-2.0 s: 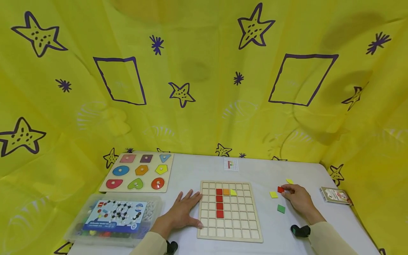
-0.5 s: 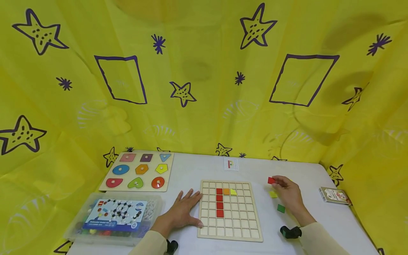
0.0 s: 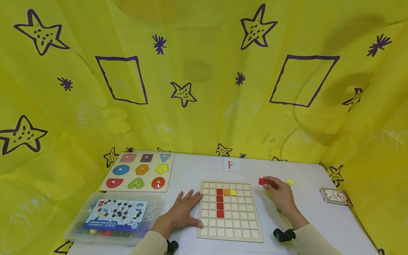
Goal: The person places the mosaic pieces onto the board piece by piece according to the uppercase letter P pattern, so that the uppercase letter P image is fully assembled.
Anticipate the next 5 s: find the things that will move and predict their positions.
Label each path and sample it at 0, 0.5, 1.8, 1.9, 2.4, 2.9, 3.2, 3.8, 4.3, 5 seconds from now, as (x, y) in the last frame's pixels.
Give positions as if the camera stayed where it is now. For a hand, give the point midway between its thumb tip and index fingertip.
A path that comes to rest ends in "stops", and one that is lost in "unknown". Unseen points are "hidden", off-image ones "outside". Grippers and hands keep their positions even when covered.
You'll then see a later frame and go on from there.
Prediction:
red square tile: (262, 181) (252, 185) (222, 219) stops
right hand: (267, 182) (257, 186) (225, 220) (224, 222) (223, 224) (223, 224) (225, 221) (250, 202) (277, 200) (286, 209)

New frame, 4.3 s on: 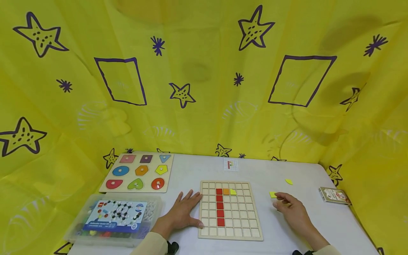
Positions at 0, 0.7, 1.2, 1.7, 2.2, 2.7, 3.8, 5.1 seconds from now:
green square tile: (280, 208) (280, 207) (281, 205) (284, 198) (275, 191) (262, 188) (238, 194) (228, 205)
right hand: (277, 200) (285, 208) (286, 206) (289, 199) (280, 193) (268, 189) (243, 195) (231, 207)

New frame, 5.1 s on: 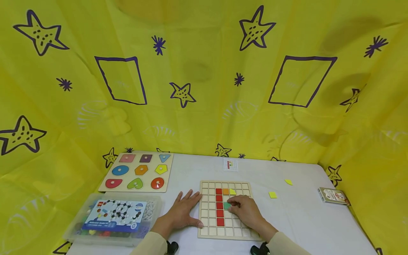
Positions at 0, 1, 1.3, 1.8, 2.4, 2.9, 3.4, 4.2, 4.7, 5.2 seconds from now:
right hand: (231, 207) (239, 196) (251, 189) (270, 187) (279, 189) (282, 187) (289, 185) (290, 183) (292, 188) (289, 189)

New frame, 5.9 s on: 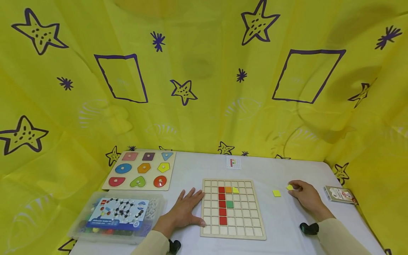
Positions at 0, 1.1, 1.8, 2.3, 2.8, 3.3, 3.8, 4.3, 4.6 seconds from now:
yellow quarter-circle tile: (289, 187) (293, 189) (295, 189) (290, 186) (284, 185) (275, 185) (263, 188) (247, 197) (242, 199)
right hand: (294, 188) (298, 187) (299, 190) (295, 188) (289, 187) (280, 186) (266, 189) (250, 197) (245, 200)

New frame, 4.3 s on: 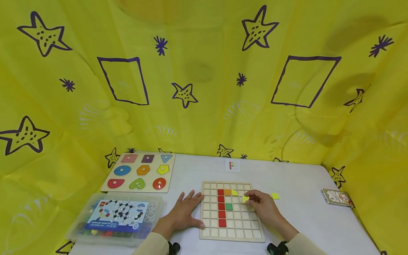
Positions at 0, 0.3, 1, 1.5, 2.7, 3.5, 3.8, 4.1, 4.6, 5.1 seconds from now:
yellow quarter-circle tile: (245, 199) (241, 201) (237, 206) stops
right hand: (249, 199) (244, 202) (240, 207) (239, 208) (260, 192) (278, 194) stops

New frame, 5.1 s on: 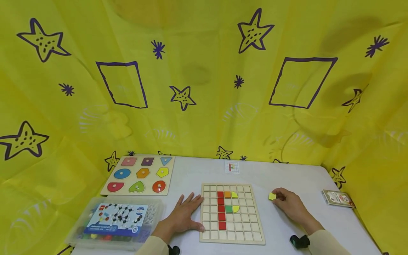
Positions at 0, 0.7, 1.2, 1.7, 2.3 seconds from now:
yellow square tile: (272, 196) (262, 187) (247, 189) (239, 195) (235, 200)
right hand: (276, 198) (266, 188) (253, 190) (244, 196) (240, 200)

